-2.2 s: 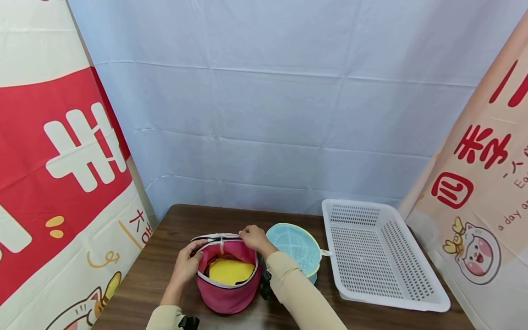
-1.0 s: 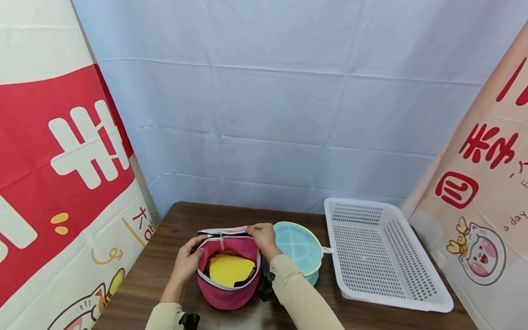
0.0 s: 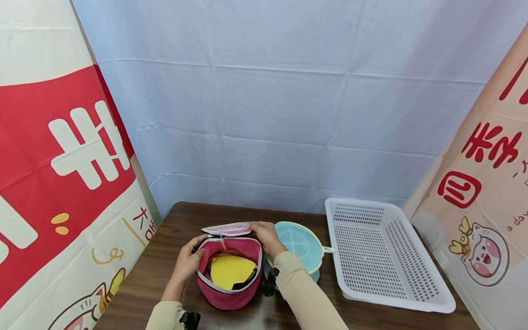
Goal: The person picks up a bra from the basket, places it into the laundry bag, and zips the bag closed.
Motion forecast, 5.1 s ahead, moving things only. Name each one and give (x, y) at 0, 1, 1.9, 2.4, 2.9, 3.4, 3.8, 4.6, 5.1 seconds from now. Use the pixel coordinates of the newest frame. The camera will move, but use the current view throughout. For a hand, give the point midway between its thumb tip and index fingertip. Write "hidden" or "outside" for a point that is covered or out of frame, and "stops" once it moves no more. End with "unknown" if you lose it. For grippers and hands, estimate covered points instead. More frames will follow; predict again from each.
right hand: (255, 225) (260, 223) (264, 222) (265, 221) (266, 219) (267, 220) (269, 224) (266, 229) (267, 229)

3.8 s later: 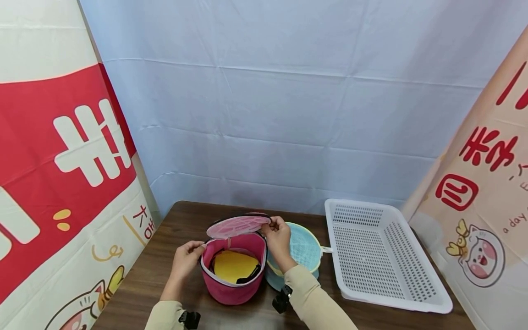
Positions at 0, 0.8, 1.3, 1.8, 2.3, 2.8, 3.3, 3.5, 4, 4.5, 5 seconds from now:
left hand: (212, 245) (211, 245) (209, 245) (208, 245) (212, 244) (211, 243) (204, 237) (205, 234) (212, 232) stops
right hand: (270, 224) (267, 229) (267, 228) (266, 232) (263, 239) (263, 241) (264, 241) (264, 242) (264, 243) (265, 238) (264, 230)

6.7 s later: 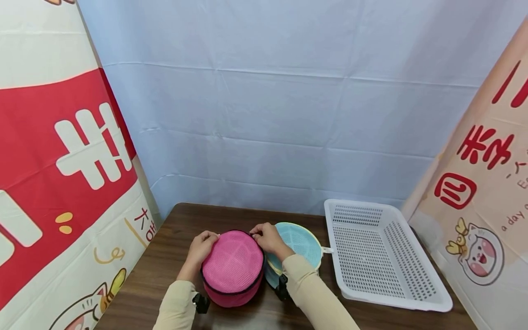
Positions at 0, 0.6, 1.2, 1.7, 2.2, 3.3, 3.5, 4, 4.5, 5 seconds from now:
pink mesh laundry bag: (233, 268) (233, 268) (234, 269) (234, 268) (233, 267) (231, 260) (231, 260) (228, 255) stops
left hand: (225, 236) (227, 237) (226, 238) (225, 236) (221, 235) (212, 233) (212, 233) (206, 233) (208, 234) (202, 226)
right hand: (258, 234) (260, 233) (261, 236) (263, 237) (265, 238) (266, 240) stops

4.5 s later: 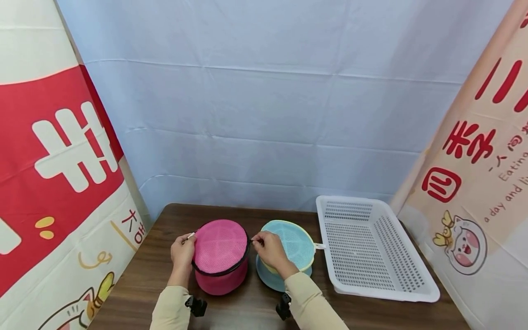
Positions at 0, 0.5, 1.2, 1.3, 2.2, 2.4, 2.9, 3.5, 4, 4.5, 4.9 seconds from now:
left hand: (199, 235) (193, 226) (213, 220) (214, 220) (216, 221) (215, 224) (211, 228) (211, 230) (209, 230) stops

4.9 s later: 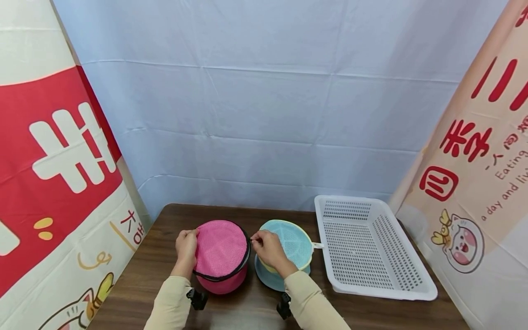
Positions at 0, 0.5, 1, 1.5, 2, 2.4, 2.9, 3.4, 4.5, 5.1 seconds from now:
left hand: (204, 231) (200, 233) (198, 233) (199, 233) (195, 230) (200, 219) (209, 216) (215, 217) (208, 225) (209, 225)

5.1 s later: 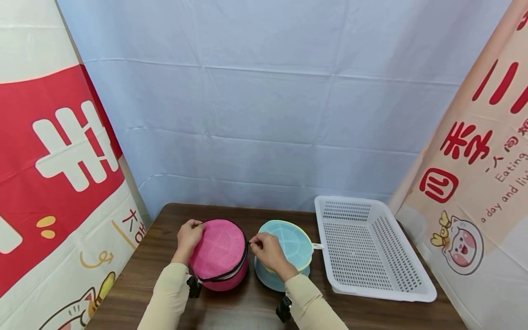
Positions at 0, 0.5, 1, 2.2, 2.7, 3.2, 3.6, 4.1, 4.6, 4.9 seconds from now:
left hand: (209, 225) (208, 227) (203, 227) (195, 231) (193, 231) (197, 228) (207, 219) (211, 220) (209, 225) (208, 225)
right hand: (257, 244) (258, 244) (258, 246) (251, 255) (251, 255) (252, 255) (251, 252) (252, 247) (255, 244) (256, 244)

